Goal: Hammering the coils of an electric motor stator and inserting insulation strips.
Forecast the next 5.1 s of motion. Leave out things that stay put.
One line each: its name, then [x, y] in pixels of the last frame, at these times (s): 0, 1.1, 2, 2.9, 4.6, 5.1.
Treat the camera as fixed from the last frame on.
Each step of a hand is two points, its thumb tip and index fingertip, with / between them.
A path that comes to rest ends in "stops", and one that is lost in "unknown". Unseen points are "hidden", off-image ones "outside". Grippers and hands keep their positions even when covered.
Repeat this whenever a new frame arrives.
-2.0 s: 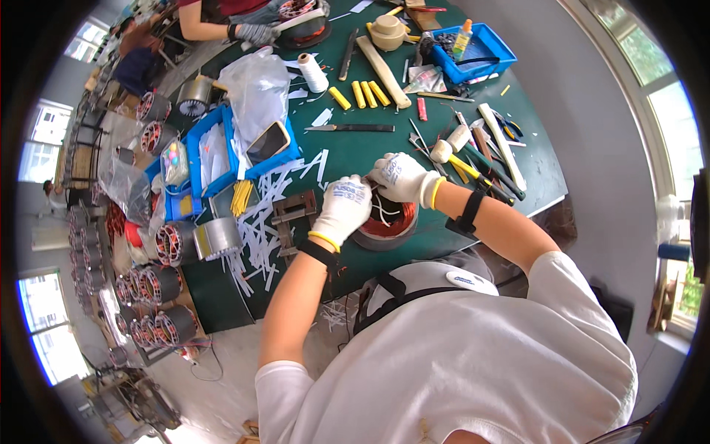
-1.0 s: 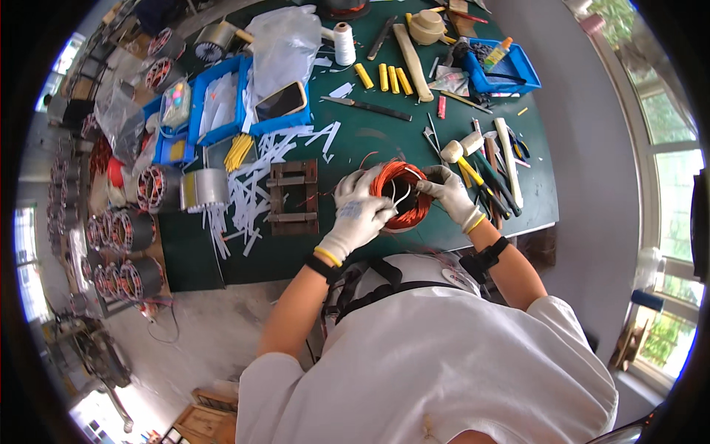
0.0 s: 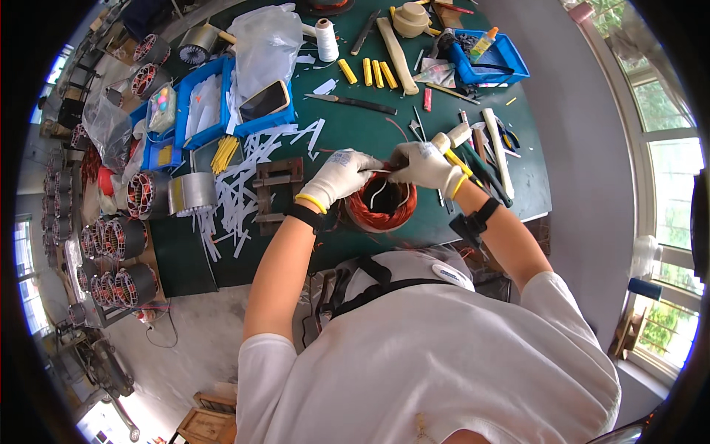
mallet with yellow and black handle: [458, 162] [458, 162] [458, 162] [460, 162] [520, 110] [527, 121]
left hand: [370, 177]/[381, 163] [362, 192]/[353, 185] [302, 238]/[316, 227] [435, 414]/[426, 378] [386, 235]/[336, 198] [380, 239]/[338, 192]
right hand: [393, 180]/[395, 167] [375, 182]/[369, 171] [420, 232]/[420, 208] [487, 199]/[487, 183] [497, 192]/[505, 150] [501, 186]/[488, 164]

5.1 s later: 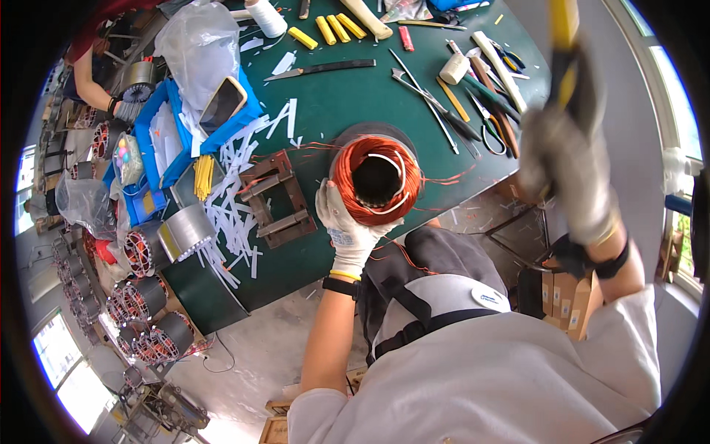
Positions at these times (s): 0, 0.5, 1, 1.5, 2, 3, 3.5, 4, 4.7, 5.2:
motor stator with copper coils: [376, 179] [377, 181] [378, 180] [373, 193] [369, 197] [374, 163] [376, 169] [374, 180] [375, 181] [370, 186]
mallet with yellow and black handle: [564, 28] [441, 129] [432, 215] [432, 219] [422, 215] [522, 104] [453, 139] [439, 212] hidden hidden
left hand: [400, 216]/[332, 183] [376, 228]/[335, 155] [414, 224]/[328, 197] [386, 234]/[323, 178] [401, 218]/[329, 206] [411, 192]/[330, 176] [407, 204]/[329, 175] [384, 222]/[326, 165] [401, 217]/[326, 182] [408, 227]/[324, 196]
right hand: [540, 127]/[511, 98] [513, 195]/[497, 170] [506, 219]/[485, 184] [504, 253]/[469, 218] [502, 252]/[473, 227] [528, 161]/[526, 122] [513, 211]/[497, 175] [504, 269]/[468, 240] [584, 128]/[575, 90] [585, 132]/[581, 97]

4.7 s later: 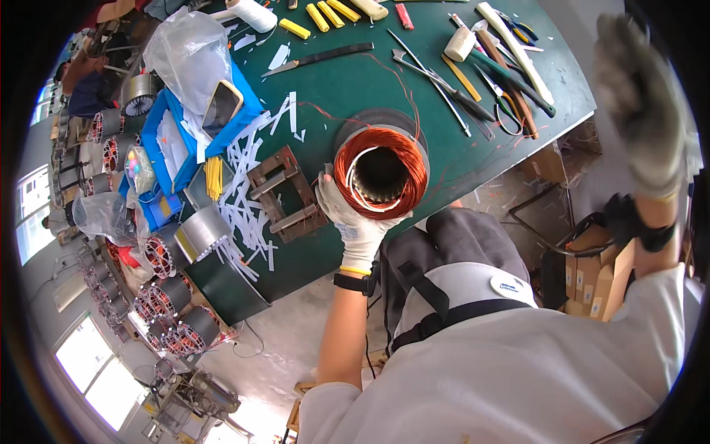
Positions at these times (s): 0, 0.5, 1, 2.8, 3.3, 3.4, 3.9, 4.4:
mallet with yellow and black handle: hidden hidden [581, 23] [633, 30] [483, 97] [431, 218] [426, 215] [434, 187]
left hand: [410, 208]/[327, 178] [417, 218]/[329, 191] [421, 216]/[330, 199] [417, 208]/[333, 189] [405, 205]/[335, 157] [397, 202]/[338, 157] [412, 205]/[333, 180] [393, 211]/[320, 175]
right hand: [605, 116]/[593, 69] [606, 119]/[601, 77] [570, 155]/[547, 126] [579, 155]/[563, 113] [536, 206]/[528, 157] [508, 273]/[478, 227] [511, 261]/[476, 214] [518, 229]/[489, 187]

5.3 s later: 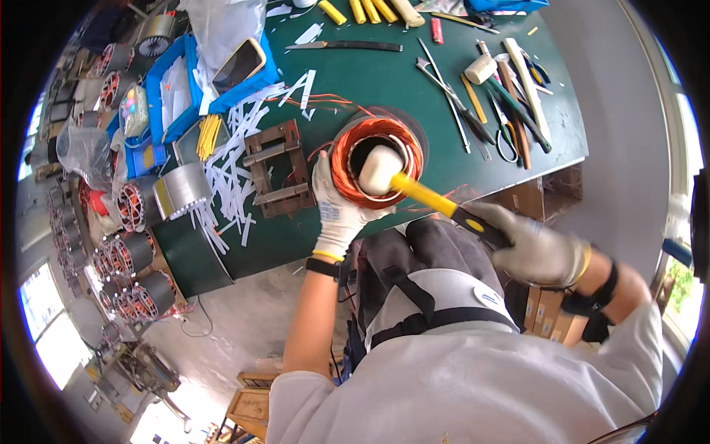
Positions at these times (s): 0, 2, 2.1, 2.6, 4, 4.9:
motor stator with copper coils: [376, 161] [393, 159] [392, 161] [394, 155] [389, 152] [395, 154]
mallet with yellow and black handle: [433, 200] [454, 78] stops
left hand: [394, 198]/[324, 152] [289, 241]/[298, 237] [410, 256]/[405, 240] [435, 171]/[440, 134] [413, 191]/[404, 152] [336, 180]/[350, 183]
right hand: [506, 253]/[478, 204] [452, 150]/[438, 152] [423, 121]/[409, 121] [433, 192]/[415, 181] [402, 203]/[394, 194] [370, 195]/[390, 180]

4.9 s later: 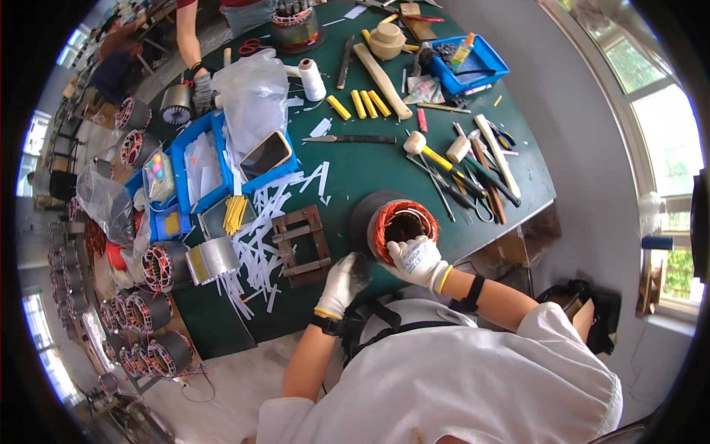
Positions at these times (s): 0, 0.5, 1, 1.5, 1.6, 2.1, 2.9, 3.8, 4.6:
motor stator with copper coils: [399, 230] [395, 216] [395, 216] [389, 230] stops
left hand: [353, 253]/[363, 256] [369, 222]/[373, 227] [416, 243]/[402, 232] [376, 242]/[358, 229] [373, 243]/[356, 227] [368, 225]/[362, 210] [368, 230]/[363, 213] [372, 240]/[348, 248] [312, 278]/[312, 254]
right hand: [383, 264]/[398, 251] [415, 193]/[423, 200] [440, 221]/[436, 213] [407, 225]/[415, 211] [398, 219]/[404, 206] [396, 222]/[396, 220] [393, 214]/[377, 202] [406, 239]/[421, 245] [440, 357]/[443, 358]

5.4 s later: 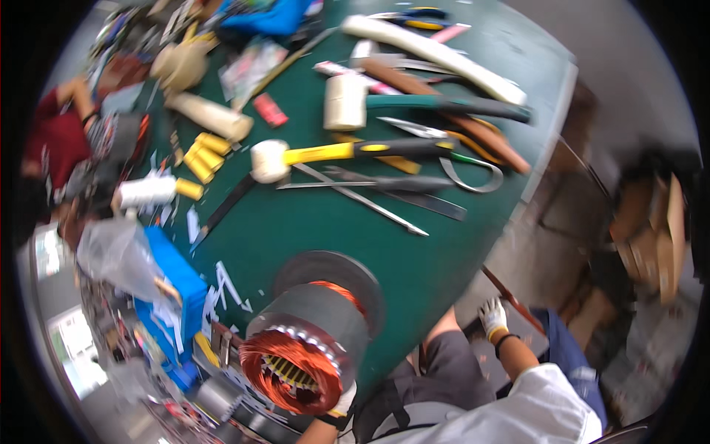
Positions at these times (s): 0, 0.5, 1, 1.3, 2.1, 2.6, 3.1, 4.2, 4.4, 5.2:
translucent white plastic bag: [120, 255] [120, 255] [120, 255] [120, 255] [125, 254] [161, 220] [161, 213] [167, 226] [186, 175] [167, 197]
left hand: [347, 369]/[342, 365] [362, 363]/[345, 355] [355, 353]/[340, 345] [266, 369]/[243, 373] [198, 341]/[183, 329] [320, 365]/[308, 362] [318, 361]/[305, 355] [322, 358]/[303, 351] [317, 353]/[300, 345] [318, 355]/[303, 345]
right hand: [481, 321]/[479, 310] [490, 302]/[487, 293] [500, 290]/[495, 275] [526, 282]/[522, 264] [105, 239]/[107, 229] [167, 235]/[172, 225] [169, 233]/[168, 221] [184, 252]/[171, 232] [204, 192]/[202, 187] [188, 215]/[188, 209]

